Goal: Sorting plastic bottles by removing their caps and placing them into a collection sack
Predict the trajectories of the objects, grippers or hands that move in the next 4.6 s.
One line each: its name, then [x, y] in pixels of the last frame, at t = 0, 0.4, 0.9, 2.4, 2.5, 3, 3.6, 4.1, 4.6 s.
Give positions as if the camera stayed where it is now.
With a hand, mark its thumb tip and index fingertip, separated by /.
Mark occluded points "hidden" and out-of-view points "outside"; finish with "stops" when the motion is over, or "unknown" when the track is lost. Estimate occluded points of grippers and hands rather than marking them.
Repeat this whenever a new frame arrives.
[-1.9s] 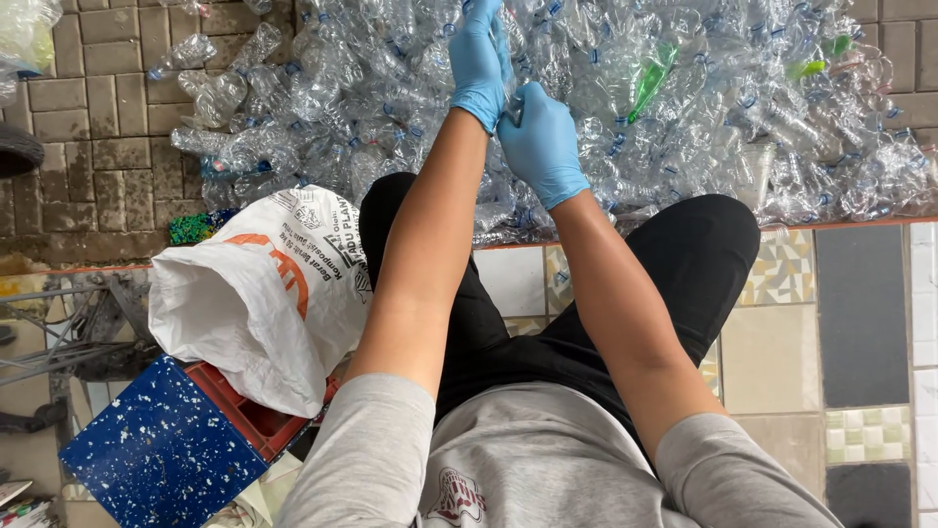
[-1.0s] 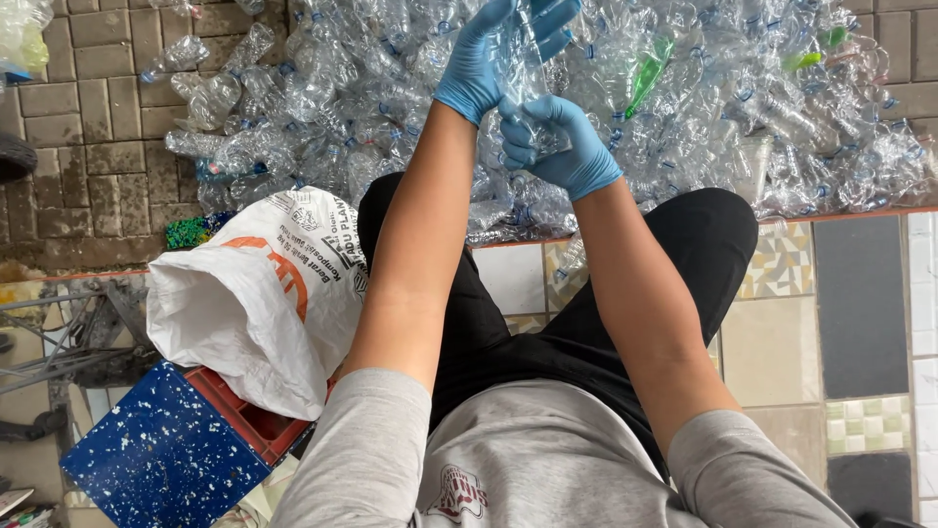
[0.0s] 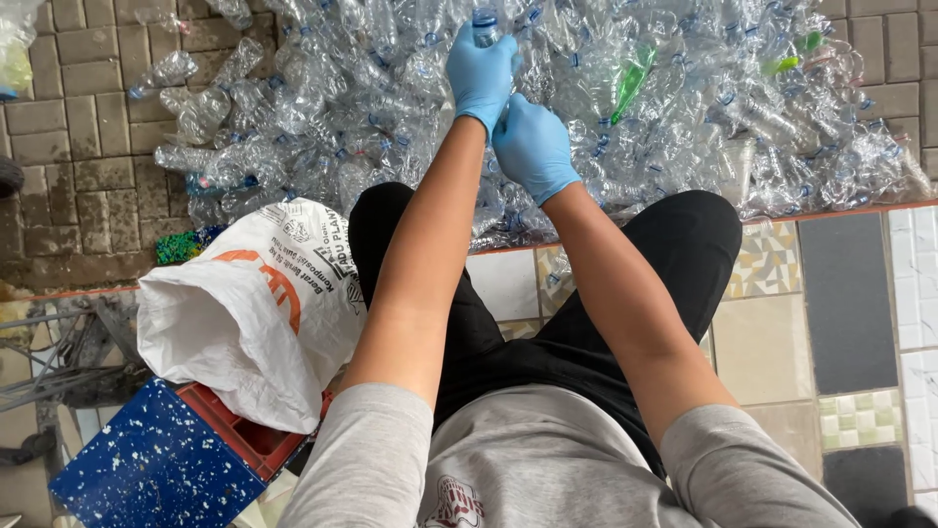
small clear plastic bottle with blue neck ring: [495, 70] [503, 75] [499, 77] [502, 94] [501, 88] [519, 111] [506, 84] [502, 88] [493, 88]
left hand: [506, 38]/[503, 42] [509, 23]/[506, 29] [499, 17]/[500, 27] [507, 45]/[504, 54] [497, 30]/[512, 33] [526, 27]/[527, 47] [501, 28]/[498, 31] [503, 55]/[497, 52] [493, 29]/[503, 32]
right hand: [501, 120]/[514, 126] [504, 125]/[514, 123] [492, 126]/[501, 131] [493, 132]/[507, 147] [497, 126]/[507, 142] [530, 140]/[533, 161] [503, 112]/[523, 112] [499, 136]/[507, 143] [483, 122]/[507, 134]

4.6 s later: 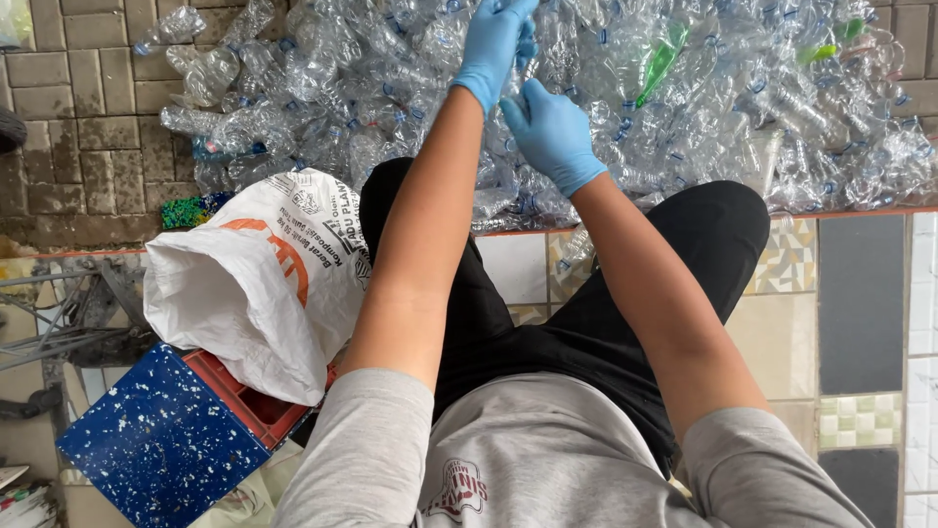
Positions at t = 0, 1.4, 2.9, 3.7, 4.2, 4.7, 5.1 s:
small clear plastic bottle with blue neck ring: [519, 66] [525, 64] [369, 141] [186, 283] [226, 269] hidden hidden
left hand: [524, 1]/[534, 5] outside/[524, 30] [321, 108]/[349, 112] [202, 287]/[210, 287] [245, 278]/[238, 283] [237, 254]/[208, 252] [327, 161]/[296, 137]
right hand: [506, 102]/[530, 116] [518, 86]/[533, 97] [381, 162]/[367, 133] [413, 178]/[395, 168] [427, 171]/[409, 163] [445, 172]/[424, 167] [470, 168]/[455, 158]

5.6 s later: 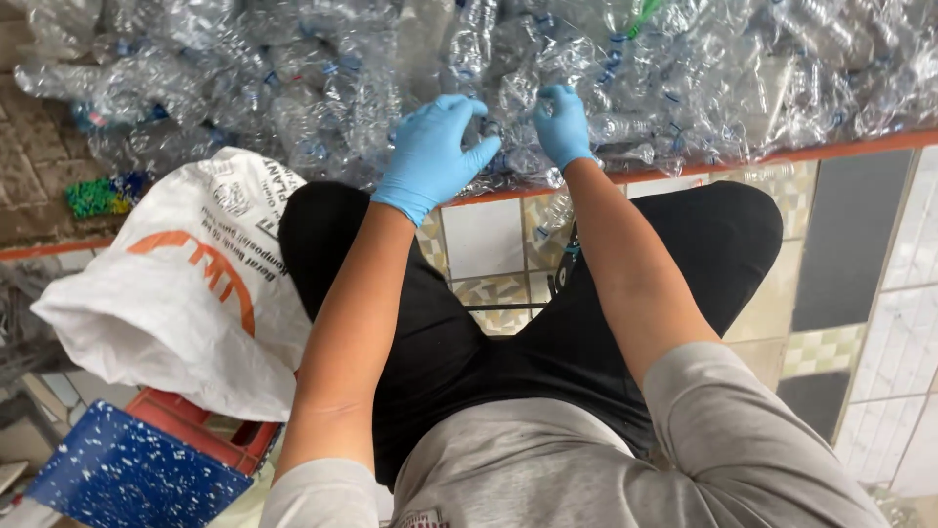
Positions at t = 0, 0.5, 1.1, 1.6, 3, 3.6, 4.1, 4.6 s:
larger clear plastic bottle with blue neck ring: hidden [580, 19] [526, 9] [528, 56] [508, 85] [511, 89] [551, 59] [582, 49]
left hand: [490, 140]/[479, 114] [492, 137]/[482, 119] [500, 37]/[492, 40] outside outside [386, 67]/[406, 31] [394, 69]/[428, 25] outside
right hand: [540, 111]/[540, 96] [556, 76]/[559, 41] [541, 60]/[548, 34] [532, 145]/[531, 113] [487, 155]/[480, 141] [508, 160]/[490, 113] [516, 101]/[544, 78] [551, 92]/[547, 108]

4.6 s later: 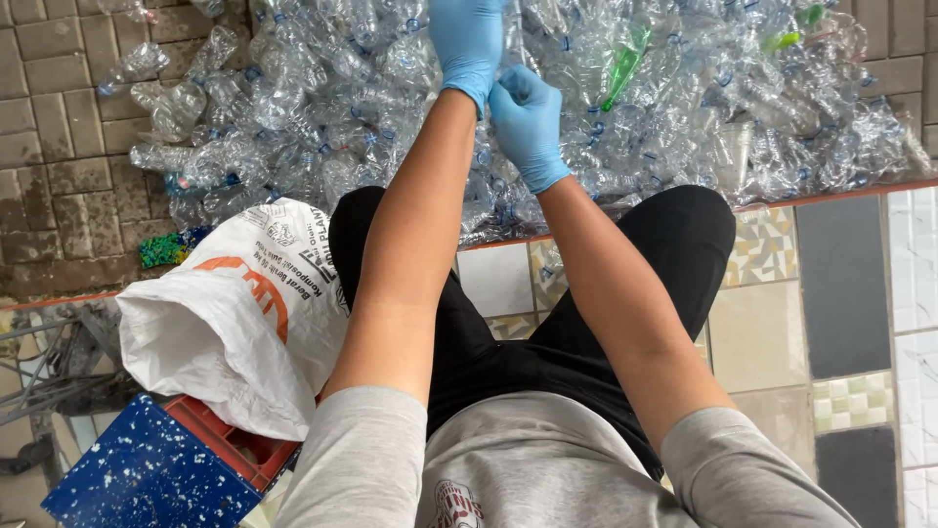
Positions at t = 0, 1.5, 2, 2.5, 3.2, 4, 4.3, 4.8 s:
larger clear plastic bottle with blue neck ring: [509, 51] [517, 52] [520, 60] [514, 75] [511, 65] [503, 59] [489, 77] [517, 96]
right hand: [498, 90]/[496, 100] [500, 93]/[500, 77] [503, 92]/[495, 63] [511, 101]/[500, 110] [488, 112]/[491, 103] [479, 109]/[502, 98] [499, 127]/[483, 92] [510, 153]/[501, 153]

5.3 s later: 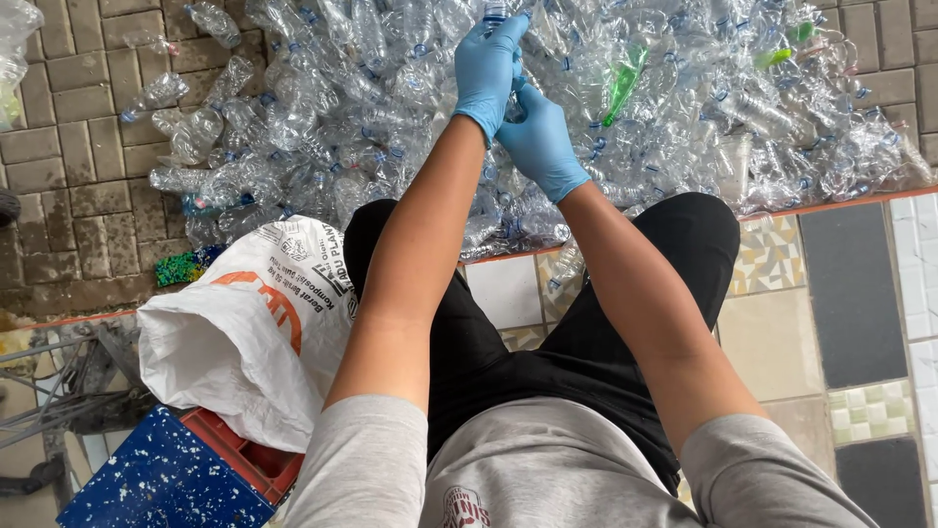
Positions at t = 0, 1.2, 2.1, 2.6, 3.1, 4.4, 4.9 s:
larger clear plastic bottle with blue neck ring: [510, 81] [501, 73] [507, 85] [501, 89] [499, 93] [501, 117] [502, 109]
left hand: [517, 22]/[516, 38] [495, 3]/[510, 29] [509, 24]/[512, 37] [502, 37]/[505, 49] [499, 57]/[502, 64] [464, 60]/[497, 48] [509, 30]/[515, 49]
right hand: [495, 123]/[502, 94] [495, 115]/[496, 104] [501, 122]/[510, 97] [497, 124]/[511, 111] [502, 130]/[511, 123] [525, 137]/[508, 170] [493, 154]/[495, 117]

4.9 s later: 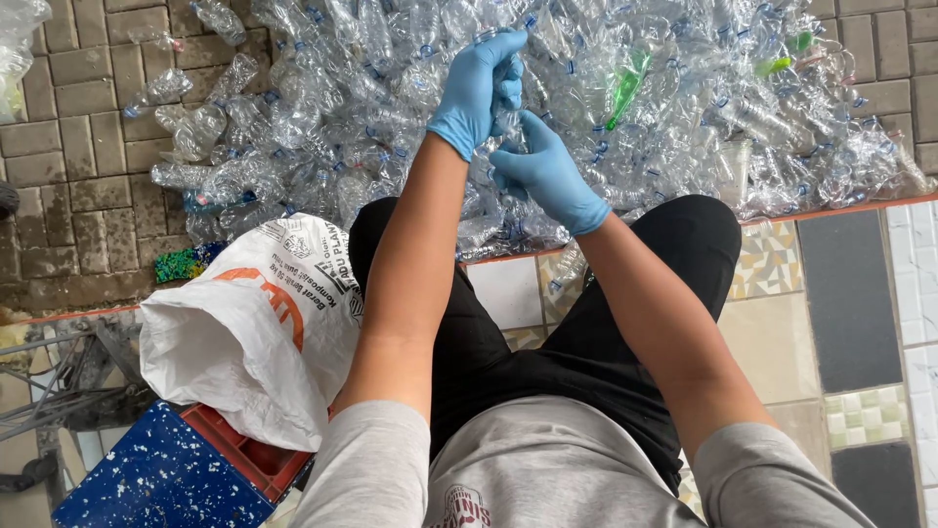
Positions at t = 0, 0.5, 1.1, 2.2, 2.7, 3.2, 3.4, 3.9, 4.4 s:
larger clear plastic bottle with blue neck ring: [506, 113] [502, 92] [497, 89] [379, 128] [288, 199] [196, 325] [190, 329] hidden hidden
left hand: [514, 35]/[519, 54] [498, 42]/[500, 48] [494, 51]/[496, 54] [350, 71]/[362, 75] [205, 154]/[225, 157] [98, 277]/[120, 278] [125, 295]/[143, 303] [130, 300]/[130, 295] [162, 180]/[162, 178]
right hand: [496, 156]/[498, 121] [503, 130]/[519, 115] [500, 127]/[512, 121] [395, 177]/[388, 136] [372, 218]/[351, 182] [376, 214]/[352, 189] [372, 214]/[351, 190] [371, 214]/[343, 194] [440, 197]/[429, 171]

